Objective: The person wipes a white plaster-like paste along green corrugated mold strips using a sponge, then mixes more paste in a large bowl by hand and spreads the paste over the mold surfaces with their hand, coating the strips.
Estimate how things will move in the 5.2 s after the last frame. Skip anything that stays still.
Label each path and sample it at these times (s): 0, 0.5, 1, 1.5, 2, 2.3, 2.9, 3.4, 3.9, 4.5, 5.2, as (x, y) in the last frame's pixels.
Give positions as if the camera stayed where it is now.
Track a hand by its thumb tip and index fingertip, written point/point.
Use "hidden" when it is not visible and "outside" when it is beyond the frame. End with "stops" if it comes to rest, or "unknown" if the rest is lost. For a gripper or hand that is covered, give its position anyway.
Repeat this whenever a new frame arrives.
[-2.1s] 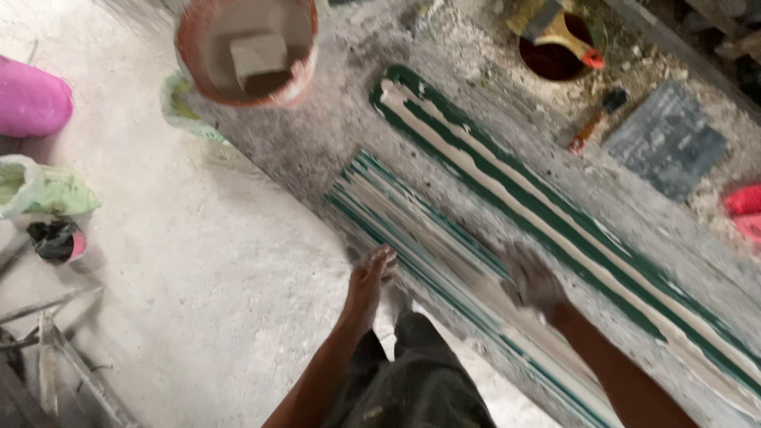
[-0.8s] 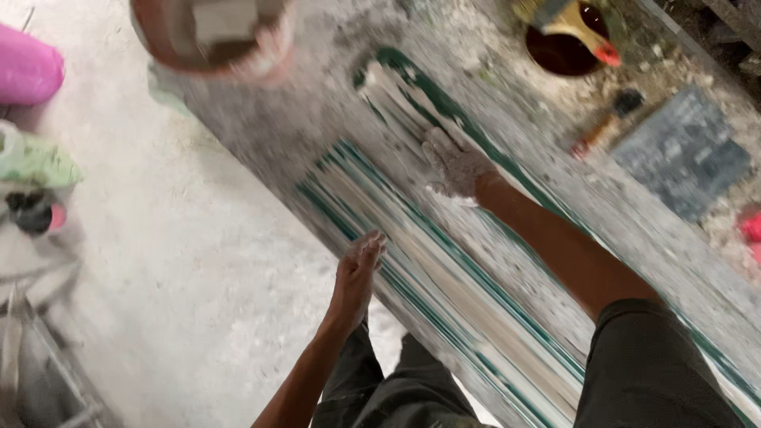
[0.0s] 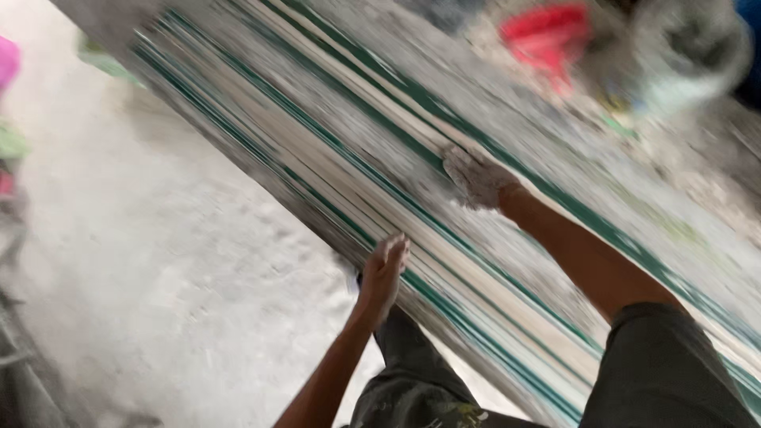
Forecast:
left hand: (397, 246)/(401, 234) (586, 324)/(563, 303) (690, 389)/(653, 360) outside/(688, 414) outside/(696, 410) outside/(688, 398) (667, 399)/(640, 369) (538, 300)/(530, 280) (376, 179)/(382, 169) (268, 60)/(279, 56) (182, 22)/(196, 23)
right hand: (452, 202)/(445, 161) (603, 336)/(593, 287) outside outside outside outside outside (757, 370)/outside (592, 237)/(608, 280) (432, 119)/(448, 159) (248, 25)/(276, 32)

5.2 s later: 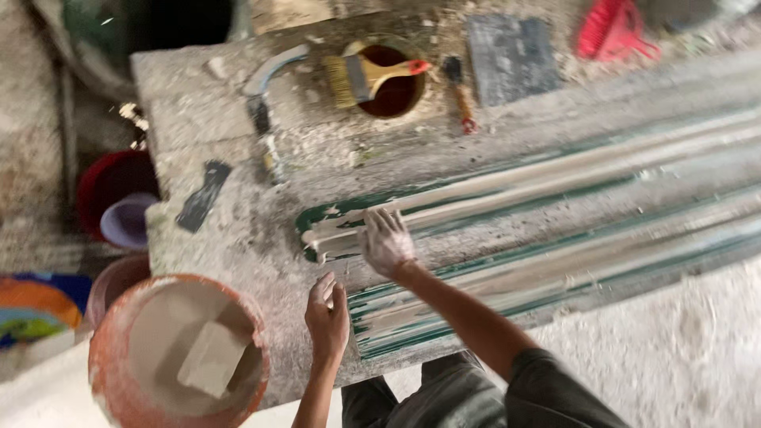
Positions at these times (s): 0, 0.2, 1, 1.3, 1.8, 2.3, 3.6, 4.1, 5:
plaster-coated square scoop: (214, 359) (214, 359) (214, 359) (214, 359) (214, 359) (147, 348) (146, 358) (323, 304) (425, 266)
left hand: (340, 285)/(330, 273) (337, 279)/(327, 270) (403, 276)/(385, 271) (409, 272)/(393, 267) (333, 316)/(321, 305) (179, 355)/(158, 347) (174, 371)/(166, 352) (326, 326)/(325, 308) (426, 298)/(415, 281)
right hand: (361, 229)/(372, 210) (362, 241)/(345, 216) (457, 211)/(424, 187) (513, 153)/(510, 151) (281, 190)/(292, 181) (230, 302)/(154, 280) (195, 281)/(189, 267) (342, 253)/(328, 231) (414, 232)/(410, 204)

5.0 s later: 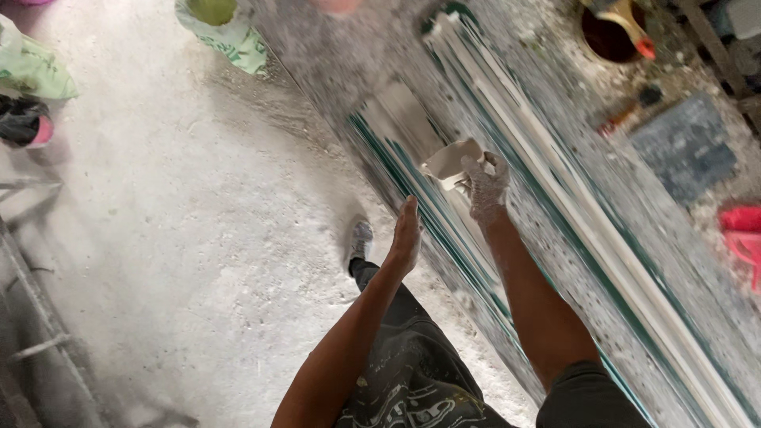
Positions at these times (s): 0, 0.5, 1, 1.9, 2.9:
plaster-coated square scoop: (453, 163) (545, 284) (639, 422) outside outside
left hand: (412, 195)/(412, 193) (496, 307)/(491, 290) (566, 413)/(548, 385) outside outside
right hand: (466, 160)/(485, 153) (550, 268)/(567, 262) (632, 396)/(647, 384) outside outside

